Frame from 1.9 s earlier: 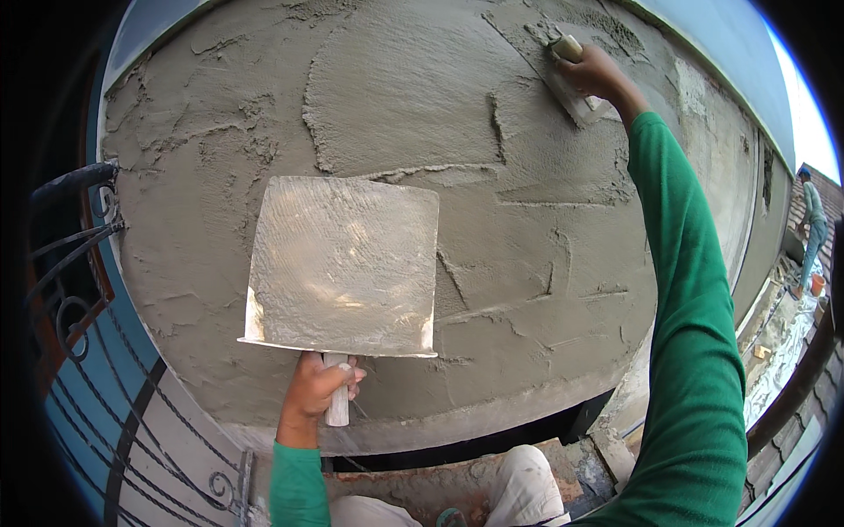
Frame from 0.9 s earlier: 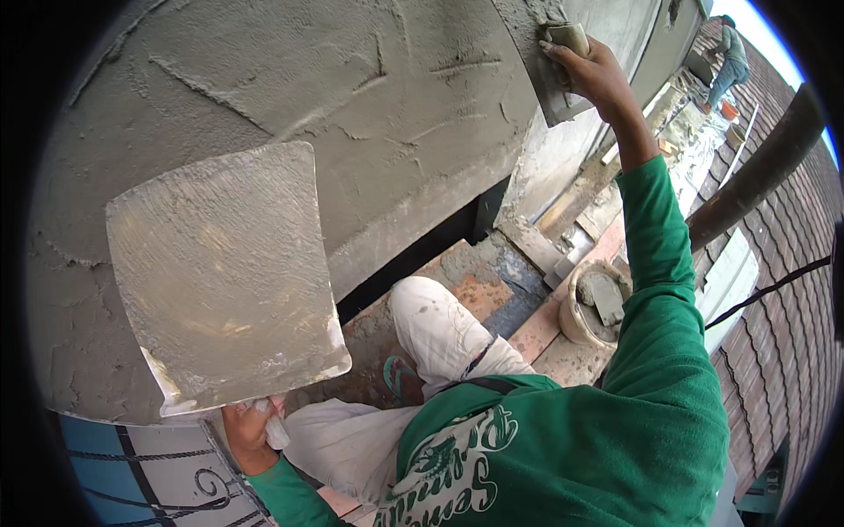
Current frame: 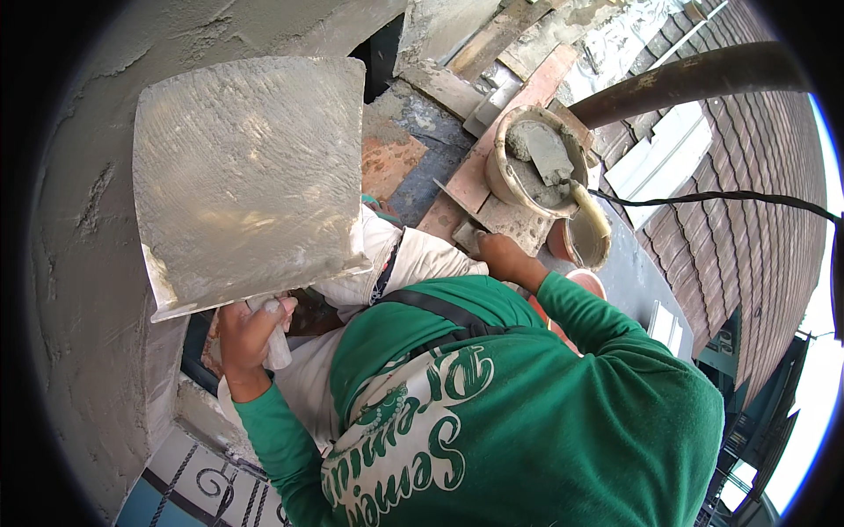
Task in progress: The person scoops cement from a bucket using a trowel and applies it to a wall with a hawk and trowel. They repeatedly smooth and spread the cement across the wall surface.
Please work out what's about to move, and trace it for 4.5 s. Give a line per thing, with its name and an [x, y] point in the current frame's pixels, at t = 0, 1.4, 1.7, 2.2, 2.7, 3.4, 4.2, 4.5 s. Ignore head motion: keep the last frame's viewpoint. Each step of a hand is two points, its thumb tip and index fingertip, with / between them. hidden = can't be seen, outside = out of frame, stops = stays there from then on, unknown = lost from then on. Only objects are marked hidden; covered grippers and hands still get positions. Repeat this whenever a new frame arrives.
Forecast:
square metal plastering hawk: [251, 182] [428, 167] [424, 148] [423, 149] [412, 136] [436, 143] [272, 224] [244, 270]
pointed scooping trowel with wooden handle: [554, 161] [554, 171] [544, 182] [545, 182] [545, 168] [486, 112] [561, 161] [561, 161]
left hand: [282, 303]/[277, 279] [430, 240]/[439, 225] [437, 227]/[442, 207] [434, 225]/[439, 211] [429, 224]/[433, 205] [446, 230]/[451, 216] [355, 313]/[342, 271] [321, 354]/[313, 338]
right hand: [472, 263]/[478, 247] [561, 189]/[572, 185] [548, 191]/[560, 193] [551, 192]/[557, 204] [565, 188]/[568, 204] [533, 167]/[543, 150] [508, 209]/[506, 199] [508, 219]/[509, 196]

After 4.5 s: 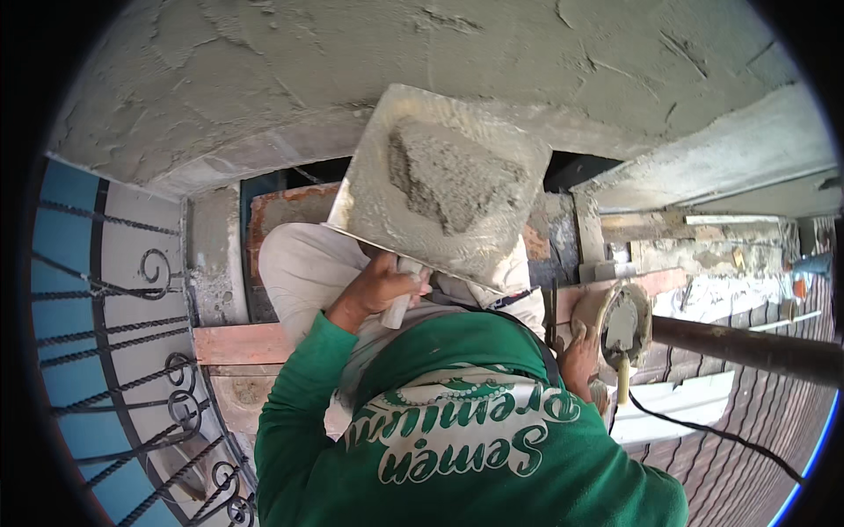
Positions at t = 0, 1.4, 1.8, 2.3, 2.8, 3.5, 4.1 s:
square metal plastering hawk: [442, 187] [367, 180] [310, 178] [309, 188] [292, 139] [256, 130] [198, 250]
rectangular finishing trowel: hidden hidden [585, 213] [573, 191] [420, 160] [335, 174] [357, 127]
left hand: [419, 287]/[423, 274] [385, 283]/[387, 261] [343, 275]/[343, 257] [339, 276]/[340, 257] [328, 244]/[327, 225] [269, 247]/[268, 209] [237, 321]/[231, 300]
right hand: [566, 339]/[579, 326] [554, 311]/[563, 304] [585, 248]/[593, 235] [589, 199]/[591, 194] [480, 223]/[459, 171] [375, 194]/[349, 172] [388, 159]/[378, 140]

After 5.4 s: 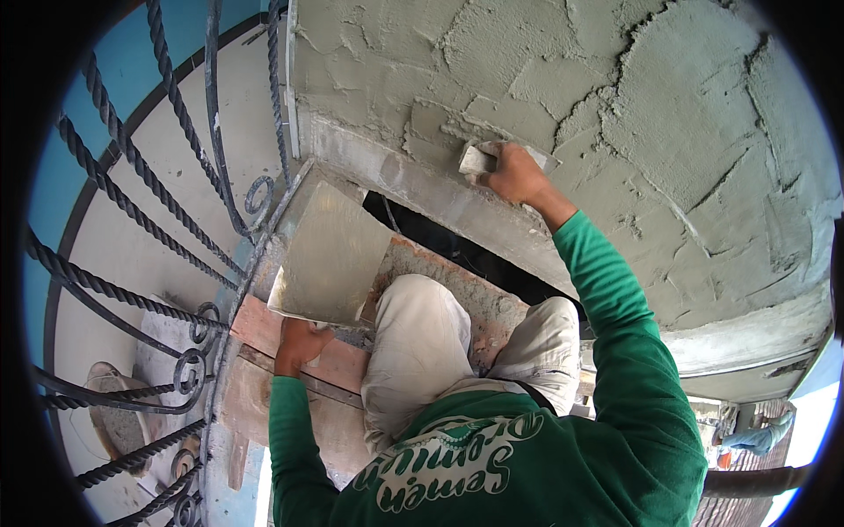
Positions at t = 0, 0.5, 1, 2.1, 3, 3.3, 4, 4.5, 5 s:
square metal plastering hawk: [330, 257] [326, 260] [323, 257] [313, 256] [322, 249] [322, 251] [323, 249] [293, 248] [412, 195]
rectangular finishing trowel: [477, 145] [539, 105] [673, 147] [555, 209] [469, 165] [461, 130] [623, 118] [652, 326] [558, 443]
left hand: [330, 331]/[323, 303] [327, 329]/[319, 304] [318, 332]/[315, 320] [309, 328]/[302, 305] [325, 326]/[318, 305] [328, 325]/[321, 306] [320, 325]/[315, 309] [290, 333]/[289, 312] [361, 288]/[368, 265]
right hand: [476, 181]/[483, 160] [561, 153]/[558, 129] [676, 193]/[678, 165] [548, 245]/[557, 218] [470, 199]/[477, 177] [460, 166]/[473, 145] [631, 164]/[639, 139] [647, 344]/[644, 338] [529, 442]/[546, 441]

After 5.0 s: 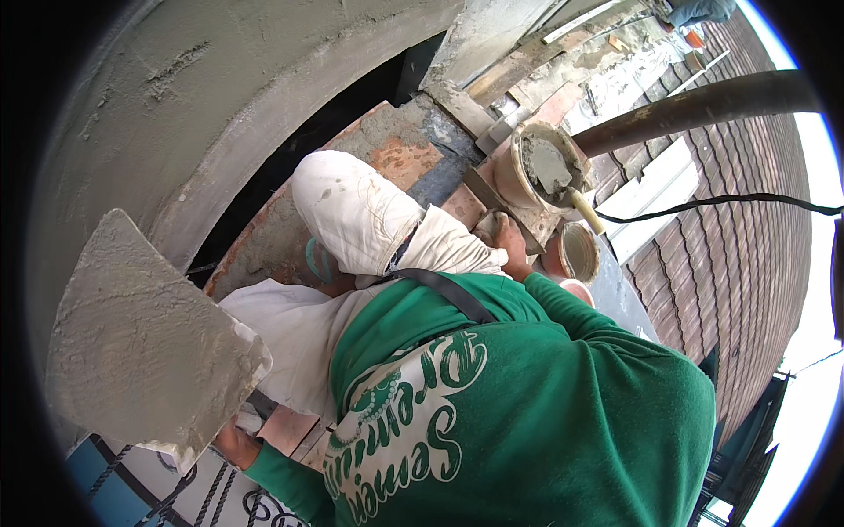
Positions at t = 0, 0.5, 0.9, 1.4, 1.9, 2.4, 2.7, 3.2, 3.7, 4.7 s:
square metal plastering hawk: [149, 343] [401, 87] [497, 96] [492, 107] [507, 107] [509, 106] [496, 92] [469, 103] [469, 113] [310, 195]
pointed scooping trowel with wooden handle: [554, 171] [555, 170] [572, 160] [555, 146] [551, 194] [550, 201] [557, 189] [566, 155] [514, 101] [556, 179]
left hand: [226, 409]/[209, 395] [409, 209]/[419, 185] [518, 150]/[518, 146] [520, 149]/[516, 149] [528, 162]/[527, 157] [527, 162]/[527, 157] [512, 155]/[513, 147] [483, 167]/[482, 158] [478, 184]/[476, 177] [342, 301]/[336, 276]
right hand: [486, 235]/[499, 213] [569, 187]/[574, 187] [594, 180]/[603, 179] [572, 162]/[574, 164] [557, 185]/[564, 186] [554, 198]/[561, 204] [560, 202]/[566, 213] [596, 174]/[601, 190] [542, 151]/[552, 141] [491, 257]/[481, 242]

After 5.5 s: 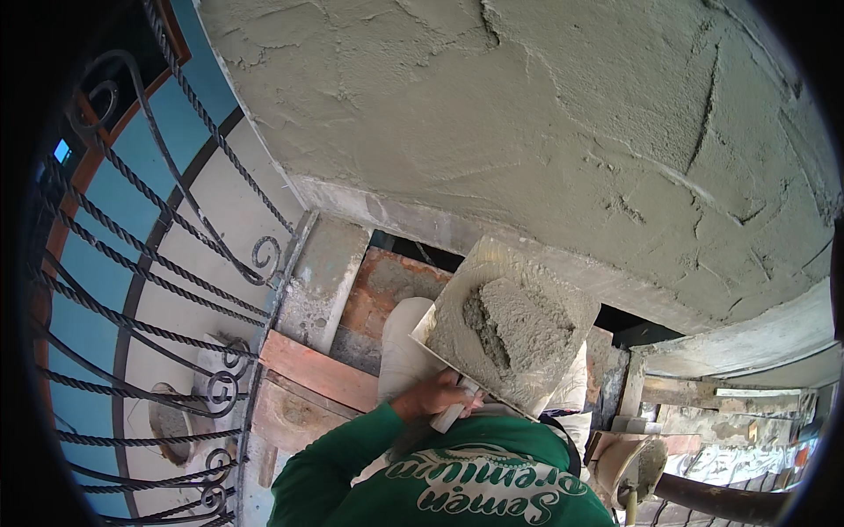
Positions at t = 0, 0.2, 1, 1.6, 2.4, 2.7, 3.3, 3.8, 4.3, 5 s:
square metal plastering hawk: [508, 325] [476, 316] [408, 242] [407, 176] [327, 258] [335, 266] [332, 280] [336, 280] stops
rectangular finishing trowel: hidden hidden [484, 324] [452, 275] [416, 92] [425, 81] outside hidden hidden [465, 58]
left hand: [475, 402]/[482, 393] [455, 392]/[460, 384] [408, 333]/[414, 323] [402, 302]/[408, 274] [344, 326]/[343, 310] [348, 331]/[347, 314] [344, 337]/[345, 331] stops
right hand: [563, 444]/[577, 436] [568, 421]/[581, 415] [525, 373]/[529, 332] [488, 315]/[486, 288] [448, 140]/[445, 119] [445, 116]/[452, 100] outside unknown

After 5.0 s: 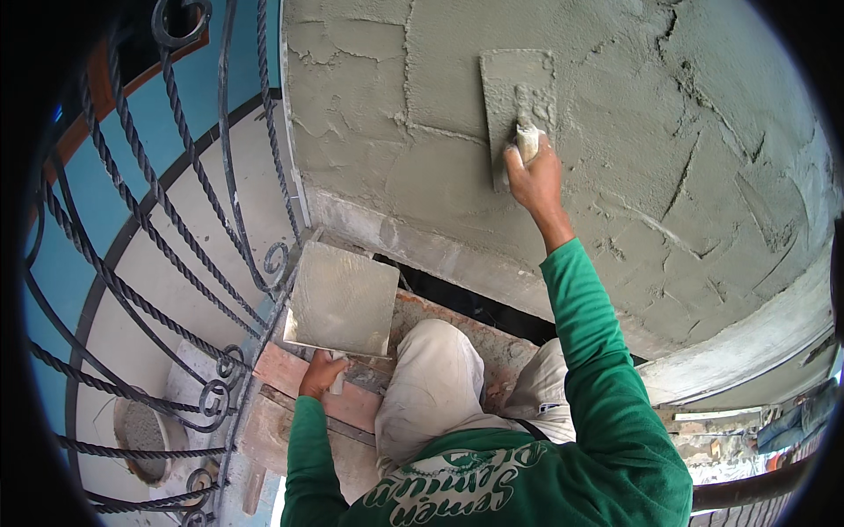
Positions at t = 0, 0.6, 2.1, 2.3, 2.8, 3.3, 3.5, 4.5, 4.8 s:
square metal plastering hawk: [342, 300] [341, 300] [541, 292] [624, 354] [637, 418] [632, 420] [636, 421] [635, 422] [643, 418]
rectangular finishing trowel: [520, 116] [495, 192] [590, 478] [590, 478] [590, 478] [590, 478] [590, 478] [590, 478] hidden
pointed scooping trowel with wooden handle: hidden hidden [616, 479] [618, 476] [630, 486] [625, 482] [629, 481] [598, 498] hidden
left hand: [347, 360]/[347, 348] [346, 359]/[346, 349] [491, 356]/[494, 341] [589, 396]/[594, 393] [629, 447]/[623, 453] [625, 451]/[620, 456] [626, 455]/[621, 459] stops
right hand: [508, 150]/[525, 140] [506, 225]/[516, 210] [562, 503]/[557, 506] [624, 489]/[622, 496] [633, 498]/[632, 502] [620, 493]/[618, 493] [621, 495]/[620, 496] [599, 501]/[595, 507] [608, 496]/[601, 502]

